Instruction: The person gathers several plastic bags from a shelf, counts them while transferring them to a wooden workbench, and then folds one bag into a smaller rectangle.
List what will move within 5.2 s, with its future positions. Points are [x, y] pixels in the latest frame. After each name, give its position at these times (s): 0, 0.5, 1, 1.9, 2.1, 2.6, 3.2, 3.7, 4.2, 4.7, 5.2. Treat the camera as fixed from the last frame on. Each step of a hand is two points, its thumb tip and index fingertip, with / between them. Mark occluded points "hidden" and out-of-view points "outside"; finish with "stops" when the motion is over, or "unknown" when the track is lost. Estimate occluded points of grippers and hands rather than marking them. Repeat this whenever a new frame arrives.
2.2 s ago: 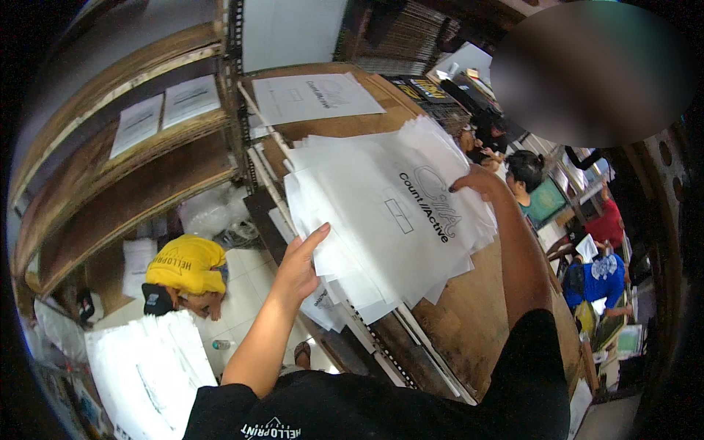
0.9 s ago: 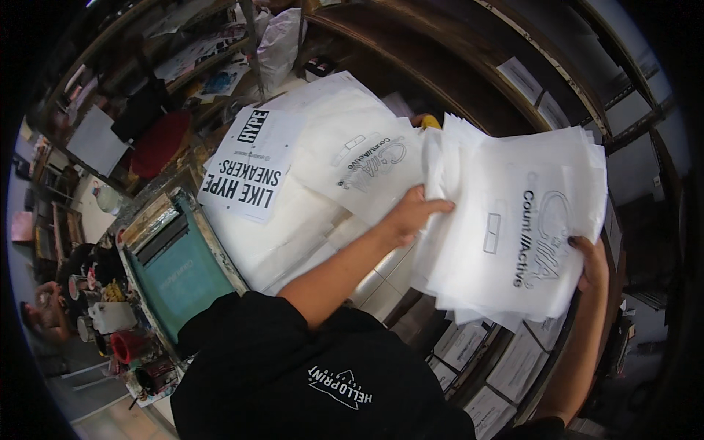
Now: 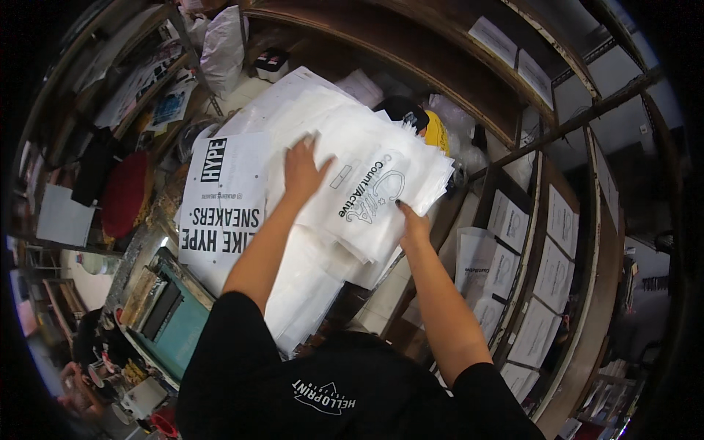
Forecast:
thick stack of printed plastic bags: [368, 192] [373, 195] [432, 212] hidden hidden hidden hidden hidden hidden hidden hidden
thin stack of printed plastic bags: hidden hidden outside outside outside outside outside outside [542, 420] [556, 400] [544, 398]
left hand: [334, 164]/[316, 137] [351, 200]/[329, 175] [462, 318]/[469, 286] [489, 421]/[494, 412] outside outside outside outside [580, 377]/[582, 373] [589, 365]/[598, 355] [584, 363]/[596, 348]
right hand: [399, 204]/[408, 201] [436, 289]/[446, 274] [496, 342]/[512, 326] outside outside outside outside outside outside outside [546, 422]/[541, 428]

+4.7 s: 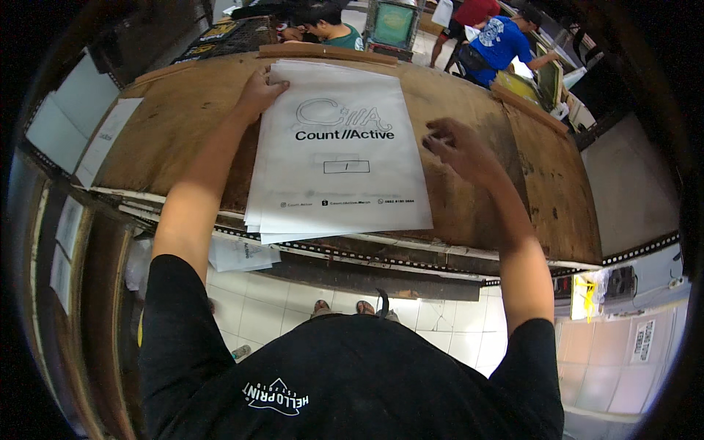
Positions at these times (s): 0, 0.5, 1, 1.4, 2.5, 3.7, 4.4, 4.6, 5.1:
thin stack of printed plastic bags: [339, 152] [345, 160] [343, 162] [332, 153] [332, 147] [343, 157] [321, 158] [348, 150] [333, 154]
Count//Active plastic bag: hidden hidden [359, 163] [443, 155] [547, 195] [563, 191] stops
Count//Active plastic bag: hidden hidden hidden hidden hidden hidden [419, 153] [481, 177] [483, 174]
left hand: [289, 85]/[277, 69] [296, 87]/[275, 69] [296, 76]/[277, 69] [286, 85]/[281, 68] [271, 90]/[266, 67] [297, 97]/[278, 71] [282, 88]/[268, 70] [299, 86]/[287, 67] [284, 86]/[266, 70]
right hand: [428, 142]/[432, 129] [396, 126]/[411, 123] [405, 116]/[414, 114] [479, 118]/[476, 107] [580, 195]/[577, 180] [396, 112]/[407, 112] [448, 109]/[473, 95] [514, 146]/[531, 129] [516, 150]/[526, 136]

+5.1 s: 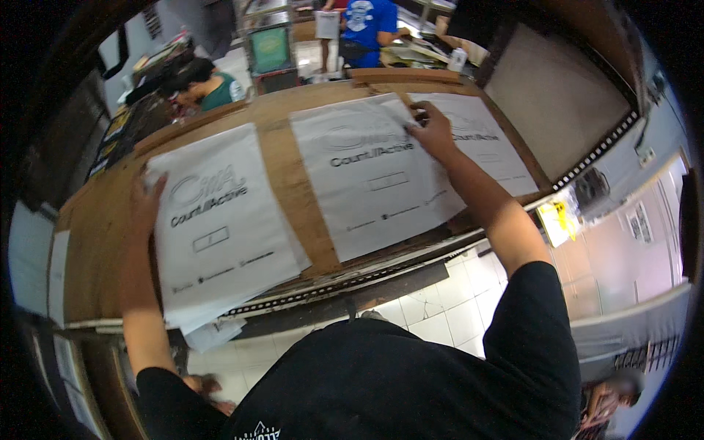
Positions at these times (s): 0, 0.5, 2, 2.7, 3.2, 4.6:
thin stack of printed plastic bags: [218, 225] [228, 220] [236, 208] [206, 215] [206, 224] [143, 246]
left hand: [163, 176]/[146, 165] [161, 180]/[148, 161] [171, 174]/[173, 172] [143, 182]/[146, 179] [144, 190]/[144, 184] [103, 236]/[104, 233]
right hand: [407, 126]/[414, 107] [282, 164]/[303, 145] [269, 144]/[277, 139] [254, 157]/[269, 162] [240, 174]/[252, 165] [189, 208]/[191, 177]

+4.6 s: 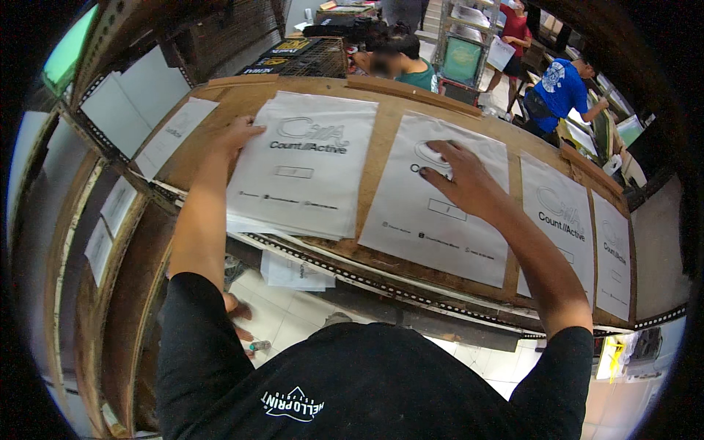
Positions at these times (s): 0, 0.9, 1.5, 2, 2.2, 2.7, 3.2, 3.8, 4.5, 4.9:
thin stack of printed plastic bags: [303, 165] [312, 164] [234, 161] [232, 151] [224, 145] [238, 158] [280, 158] [278, 164] [248, 160] [242, 152]
Count//Active plastic bag: [440, 198] [452, 185] stops
Count//Active plastic bag: hidden hidden [332, 160] [294, 155] [280, 157] stops
left hand: [266, 130]/[265, 127] [261, 114]/[259, 113] [205, 122]/[198, 126] [202, 113]/[197, 114] [200, 103]/[199, 103] [216, 118]/[212, 120] [217, 110]/[222, 105] [217, 106]/[219, 100] [226, 118]/[225, 115] [212, 103]/[218, 107]
right hand: [426, 173]/[434, 147] [381, 114]/[385, 103] [401, 113]/[401, 101] [317, 105]/[328, 78] [275, 94]/[290, 75] [284, 100]/[289, 96] [316, 103]/[319, 100] [314, 101]/[316, 97] [291, 109]/[294, 100] [287, 98]/[294, 95]

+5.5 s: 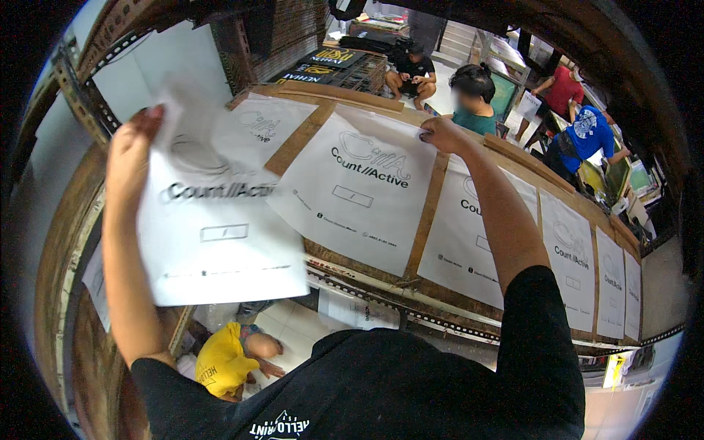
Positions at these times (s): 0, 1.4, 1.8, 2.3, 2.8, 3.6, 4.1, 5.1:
thin stack of printed plastic bags: [220, 209] [190, 319] [234, 325] [353, 346] [423, 362] [501, 357] [512, 357] [509, 405]
left hand: [154, 115]/[162, 113] [154, 314]/[164, 312] [212, 329]/[219, 340] [328, 358]/[329, 360] [390, 367]/[386, 365] [470, 343]/[471, 342] [497, 355]/[495, 349] [485, 433]/[482, 425]
right hand: [422, 138]/[423, 133] [158, 241]/[172, 227] [270, 299]/[274, 288] [379, 301]/[364, 307] [459, 332]/[453, 327] [532, 355]/[533, 353] [536, 346]/[537, 332] [533, 370]/[531, 368]

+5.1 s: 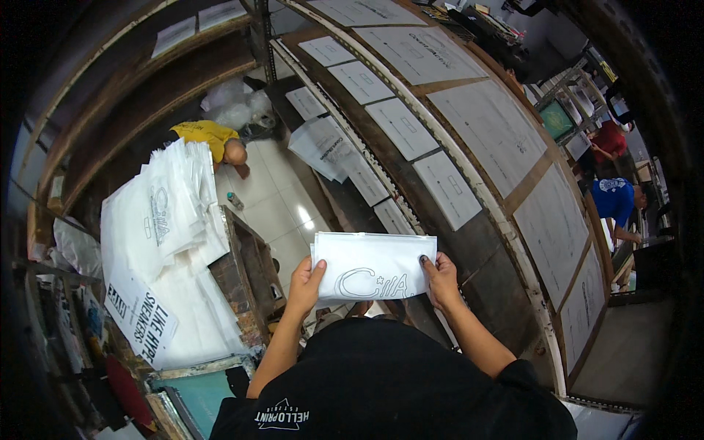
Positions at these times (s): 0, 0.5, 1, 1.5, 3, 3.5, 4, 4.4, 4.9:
thin stack of printed plastic bags: [372, 267] [377, 280] [400, 289] [398, 292] [400, 283] [406, 283] [410, 287] [414, 291] [416, 298]
left hand: [324, 262]/[329, 256] [326, 277]/[330, 271] [350, 284]/[352, 278] [349, 286]/[351, 279] [351, 276]/[353, 263] [365, 275]/[363, 258] [370, 274]/[368, 263] [364, 278]/[371, 278] [368, 294]/[376, 295]
right hand: [423, 258]/[422, 257] [428, 272]/[427, 271] [446, 279]/[445, 278] [444, 284]/[440, 277] [447, 274]/[443, 266] [448, 278]/[447, 271] [460, 282]/[449, 280] [465, 283]/[455, 281] [469, 280]/[464, 279]

